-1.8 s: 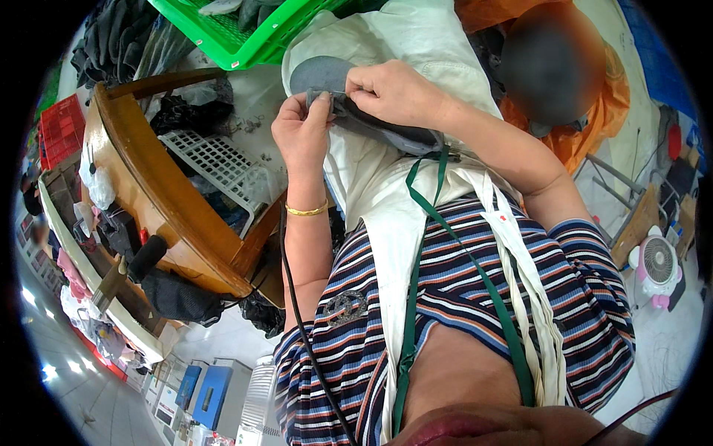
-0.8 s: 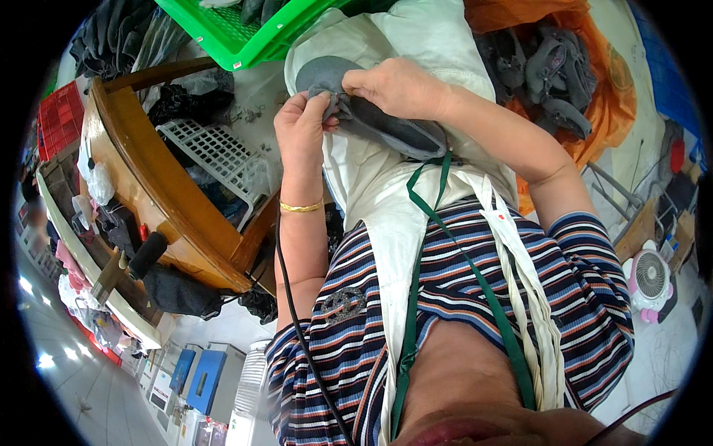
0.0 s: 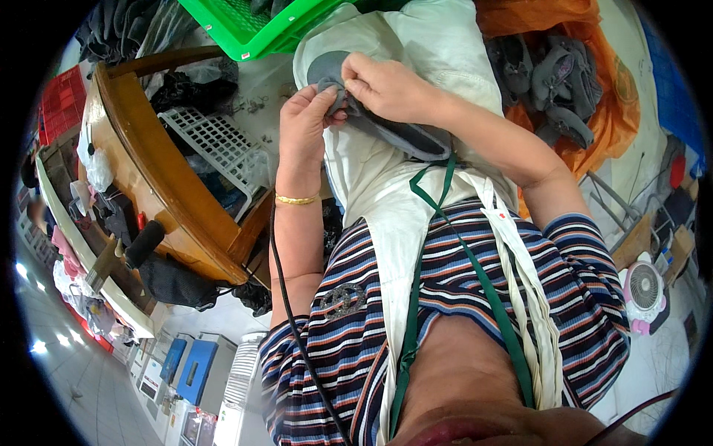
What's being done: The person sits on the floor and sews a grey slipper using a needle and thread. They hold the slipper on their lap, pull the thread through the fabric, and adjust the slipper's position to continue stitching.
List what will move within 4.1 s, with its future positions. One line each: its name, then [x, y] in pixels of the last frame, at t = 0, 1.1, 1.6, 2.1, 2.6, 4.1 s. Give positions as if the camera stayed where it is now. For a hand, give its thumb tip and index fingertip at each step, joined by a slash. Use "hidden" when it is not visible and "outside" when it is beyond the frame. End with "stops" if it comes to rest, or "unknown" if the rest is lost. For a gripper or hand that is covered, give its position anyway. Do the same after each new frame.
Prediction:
grey slipper with bow: [375, 114] [397, 107] [447, 129] [467, 144] [491, 216] [482, 202]
sewing needle with thread: [342, 86] hidden hidden hidden hidden [509, 157]
left hand: [331, 89]/[336, 91] [354, 85]/[344, 86] [430, 116]/[400, 90] [429, 70]/[409, 52] [480, 141]/[482, 127] [496, 155]/[490, 154]
right hand: [349, 83]/[352, 76] [497, 3]/outside [419, 56]/[422, 56] [519, 59]/[494, 98] [544, 199]/[521, 194] [523, 154]/[523, 152]

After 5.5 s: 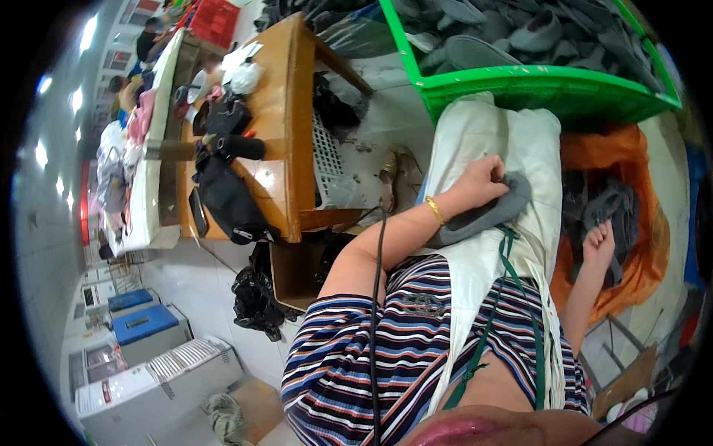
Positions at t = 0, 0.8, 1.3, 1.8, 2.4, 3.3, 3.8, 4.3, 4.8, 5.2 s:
grey slipper with bow: [486, 214] [479, 208] [482, 209] [476, 212] [467, 203] [470, 204] [472, 200] [472, 201] [476, 190] [476, 191]
sewing needle with thread: hidden hidden hidden hidden [493, 168] [512, 164] [590, 177] [603, 180] hidden hidden
left hand: [504, 189]/[495, 177] [506, 174]/[500, 168] [515, 188]/[507, 194] [505, 174]/[500, 181] [486, 170]/[482, 173] [486, 172]/[485, 174] [487, 171]/[485, 170] [493, 177]/[492, 171] [494, 159]/[492, 155] [493, 158]/[489, 155]
right hand: [609, 221]/[607, 229] [534, 195]/[536, 192] [523, 202]/[524, 202] [519, 184]/[520, 182] [502, 177]/[503, 171] [510, 160]/[506, 160] [614, 172]/[612, 176] [623, 175]/[620, 175] [596, 148]/[593, 146] [520, 174]/[526, 170]

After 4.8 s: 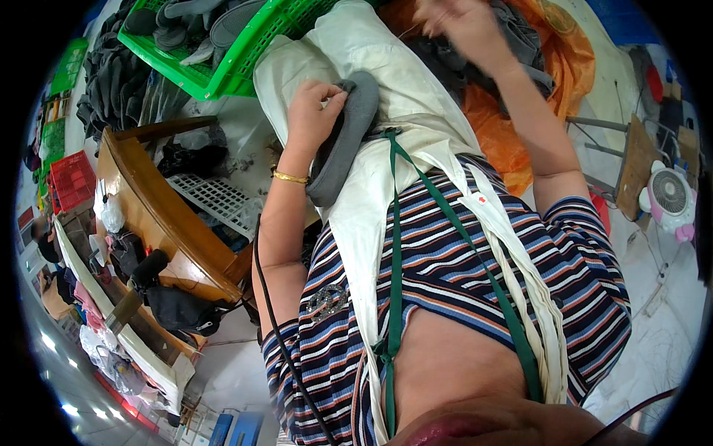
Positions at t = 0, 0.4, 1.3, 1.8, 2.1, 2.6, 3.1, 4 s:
grey slipper with bow: [345, 136] [345, 138] [350, 139] [343, 143] [343, 143] [342, 143] [349, 140] [350, 114]
small black scissors: [381, 135] [381, 135] [404, 73] [366, 96] [363, 97] [383, 125] [380, 149] hidden
left hand: [342, 96]/[338, 94] [341, 95]/[337, 96] [342, 97]/[346, 100] [337, 101]/[341, 104] [338, 101]/[342, 104] [333, 99]/[337, 99] [346, 121]/[346, 123] [358, 134]/[361, 123]
right hand: [431, 10]/[427, 9] [373, 91]/[378, 82] [395, 93]/[382, 101] [358, 106]/[377, 94] [358, 107]/[376, 94] [371, 132]/[382, 112] [387, 103]/[388, 97] [386, 77]/[393, 83]

